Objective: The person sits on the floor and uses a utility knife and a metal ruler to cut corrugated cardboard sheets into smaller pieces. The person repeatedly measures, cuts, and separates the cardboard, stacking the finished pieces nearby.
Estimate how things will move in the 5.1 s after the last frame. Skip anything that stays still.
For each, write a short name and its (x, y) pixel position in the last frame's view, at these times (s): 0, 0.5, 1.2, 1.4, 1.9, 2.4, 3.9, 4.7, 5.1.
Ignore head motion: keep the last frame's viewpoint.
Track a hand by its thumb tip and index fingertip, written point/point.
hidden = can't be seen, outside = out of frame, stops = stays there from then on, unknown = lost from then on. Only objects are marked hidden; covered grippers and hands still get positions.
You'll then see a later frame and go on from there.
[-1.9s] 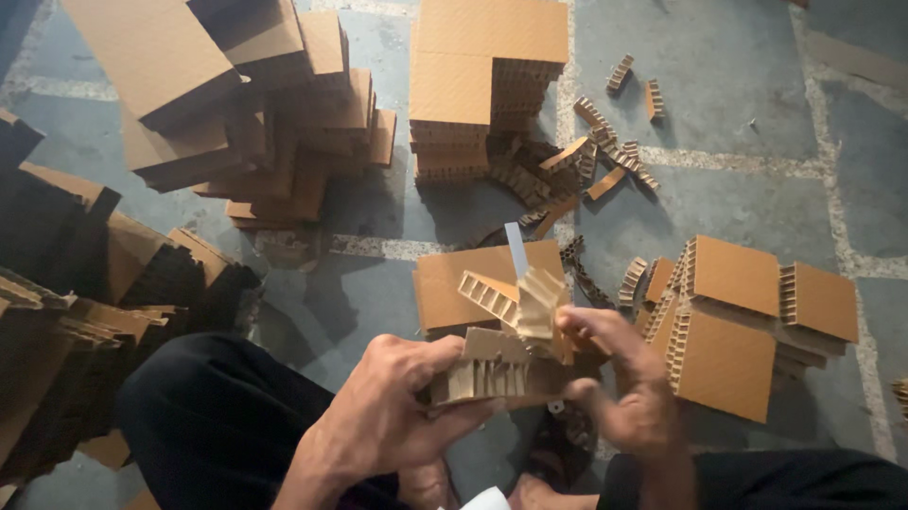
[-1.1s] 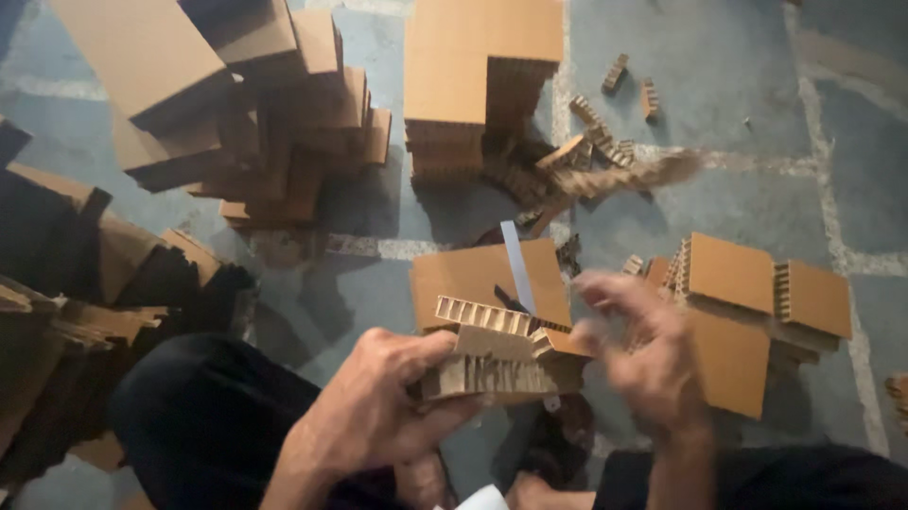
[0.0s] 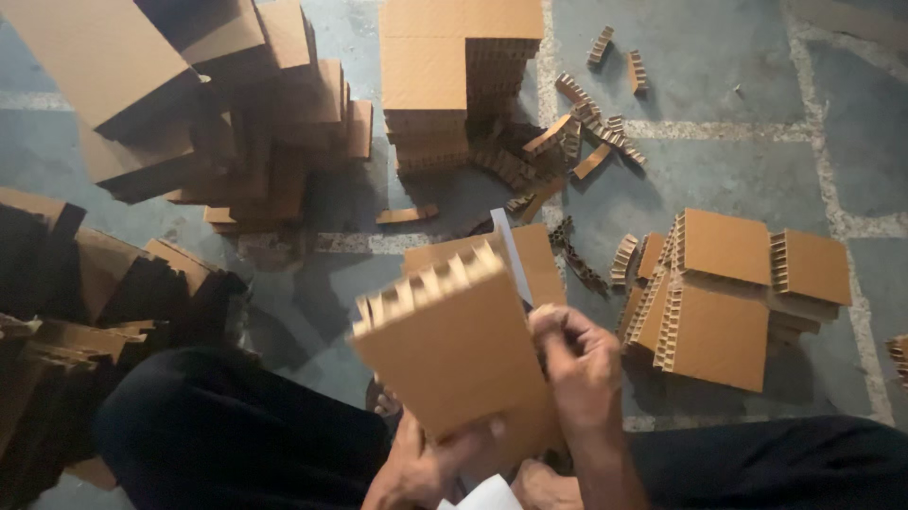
black and blue utility knife: (494, 293) (494, 293) (494, 293) (494, 293) (494, 293) (494, 293) (494, 293) (457, 249) (411, 221)
rectangular honeycomb cardboard piece: (457, 361) (420, 344) (501, 381) (483, 437) (490, 433) (513, 445) (743, 313) (707, 304) (707, 304)
small square honeycomb cardboard piece: hidden hidden hidden (541, 321) (506, 334) (501, 372) (747, 221) stops
left hand: (481, 438)/(471, 391) (468, 421)/(467, 400) (485, 394)/(477, 378) (482, 392)/(481, 376) (510, 412)/(484, 411) (527, 472)/(533, 429) (473, 293)/(452, 204) (458, 315)/(448, 233) (458, 314)/(450, 232)
right hand: (541, 319)/(528, 323) (538, 355)/(528, 334) (586, 324)/(609, 254) (576, 321)/(575, 291) (514, 414)/(519, 364) (577, 345)/(563, 362) (760, 338)/(807, 346) (508, 283)/(506, 273) (488, 250)/(495, 237)

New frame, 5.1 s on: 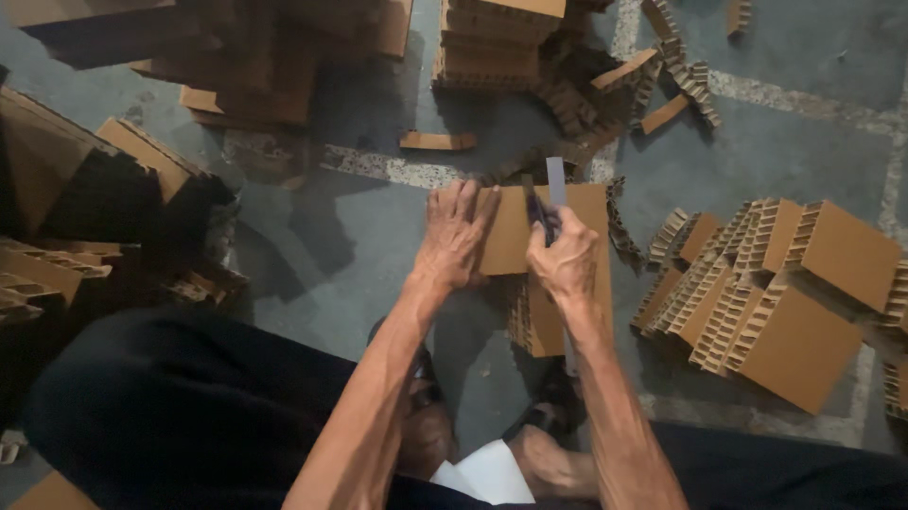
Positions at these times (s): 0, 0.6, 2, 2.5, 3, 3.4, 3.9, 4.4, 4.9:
metal ruler: (558, 191) (558, 191) (543, 250) stops
black and blue utility knife: (541, 220) (534, 218) (573, 343) (559, 345) stops
L-shaped cardboard sheet: (522, 231) (522, 231) (553, 229) stops
left hand: (484, 284)/(495, 189) (486, 284)/(495, 186) (523, 298)/(529, 197) (523, 295)/(529, 192) (524, 298)/(529, 191) (526, 295)/(528, 190) (525, 297)/(528, 190) (530, 296)/(508, 177) (528, 296)/(523, 182)
right hand: (539, 222)/(547, 207) (535, 219)/(529, 196) (562, 351)/(572, 329) (547, 353)/(559, 325) stops

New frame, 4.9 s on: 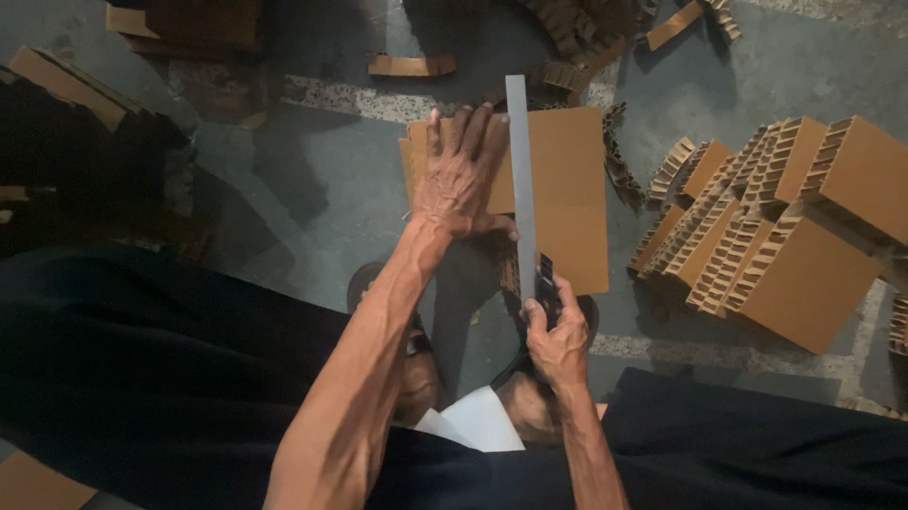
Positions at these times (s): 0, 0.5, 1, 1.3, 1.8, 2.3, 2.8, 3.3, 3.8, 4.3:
metal ruler: (522, 191) (523, 190) (525, 191) (526, 191) (526, 191) (527, 189) (530, 198) stops
black and blue utility knife: (546, 292) (548, 291) (550, 290) (549, 289) (547, 289) (548, 288) (544, 291) (554, 209) (535, 162) (534, 185)
left hand: (512, 245)/(504, 117) (512, 244)/(517, 134) (511, 244)/(516, 133) (510, 243)/(516, 132) (511, 245)/(515, 132) (511, 243)/(515, 130) (511, 252)/(508, 135) (504, 225)/(511, 140) (508, 248)/(509, 146) (506, 260)/(505, 152)
right hand: (532, 303)/(546, 271) (533, 302)/(541, 273) (534, 301)/(544, 271) (534, 302)/(543, 274) (534, 302)/(543, 272) (533, 301)/(542, 274) (530, 301)/(544, 269) (552, 223)/(566, 190) (530, 161)/(534, 137) (535, 193)/(532, 163)

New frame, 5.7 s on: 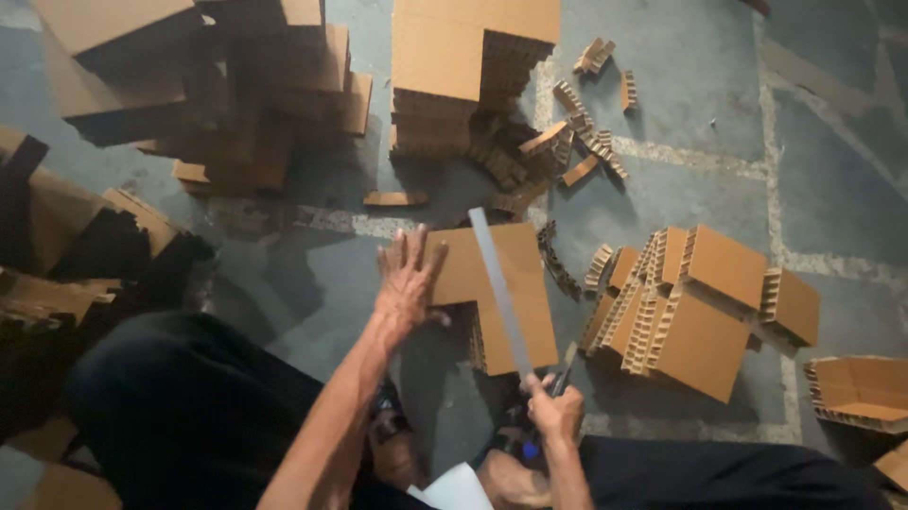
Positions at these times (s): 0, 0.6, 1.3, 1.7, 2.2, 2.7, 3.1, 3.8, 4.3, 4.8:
metal ruler: (502, 297) (489, 242) stops
black and blue utility knife: (555, 388) (512, 291) (483, 259) (488, 280) (510, 385) (505, 399) (501, 419) (476, 277) (471, 261) (478, 300)
right hand: (530, 379)/(539, 389) (513, 304)/(522, 276) (481, 263)/(487, 253) (496, 283)/(496, 271) (505, 389)/(505, 365) (501, 401)/(503, 376) (496, 411)/(501, 385) (473, 280)/(479, 266) (467, 264)/(471, 255) (481, 308)/(484, 292)

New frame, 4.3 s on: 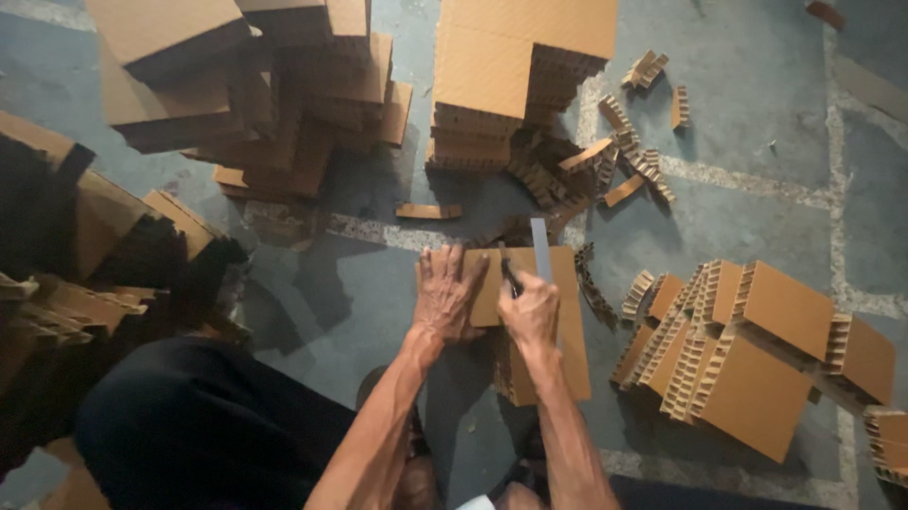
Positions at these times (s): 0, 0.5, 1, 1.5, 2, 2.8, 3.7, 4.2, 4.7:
metal ruler: (543, 259) (543, 259) (555, 315) (563, 307) (546, 307) (554, 256) (551, 280) (538, 287) (535, 286)
black and blue utility knife: (511, 280) (514, 320) (577, 395) (566, 411) (561, 398) (539, 291) (555, 357) (543, 362) (542, 361)
L-shaped cardboard sheet: (501, 283) (501, 283) (501, 283) (505, 307) (496, 298) (495, 298) (518, 300) stops
left hand: (481, 332)/(483, 253) (485, 331)/(474, 249) (483, 337)/(475, 246) (488, 391)/(435, 307) (472, 388)/(488, 326) (495, 422)/(493, 331) (519, 342)/(504, 269) (524, 340)/(511, 259) (524, 341)/(512, 259)
right hand: (507, 284)/(511, 274) (516, 329)/(521, 312) (556, 393)/(589, 392) (544, 393)/(546, 389) (550, 386)/(566, 375) (532, 292)/(532, 296) (541, 351)/(559, 345) (532, 358)/(547, 346) (532, 358)/(546, 345)

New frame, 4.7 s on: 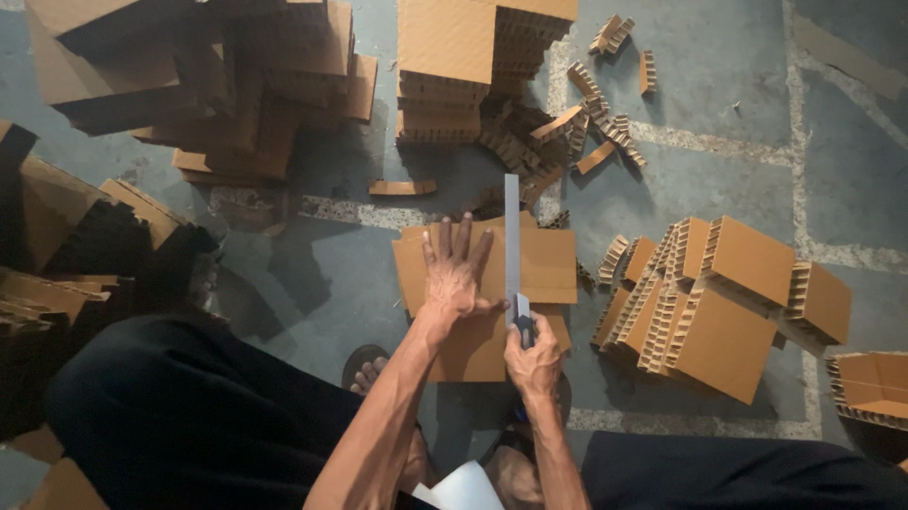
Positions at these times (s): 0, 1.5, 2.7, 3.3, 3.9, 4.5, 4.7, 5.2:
metal ruler: (512, 255) (518, 266) (531, 271) (551, 262) (539, 228) stops
black and blue utility knife: (524, 329) (534, 277) (535, 355) (554, 360) (531, 264) (532, 252) (532, 287) (546, 287)
left hand: (505, 310)/(488, 230) (505, 290)/(512, 241) (506, 326)/(506, 256) (489, 403)/(491, 297) (496, 403)/(496, 299) (504, 402)/(496, 298) stops
right hand: (513, 326)/(527, 313) (528, 274)/(537, 252) (523, 346)/(540, 340) (545, 334)/(551, 342) (527, 263)/(535, 242) (533, 259)/(535, 247) (533, 298)/(534, 279) (540, 282)/(540, 262)

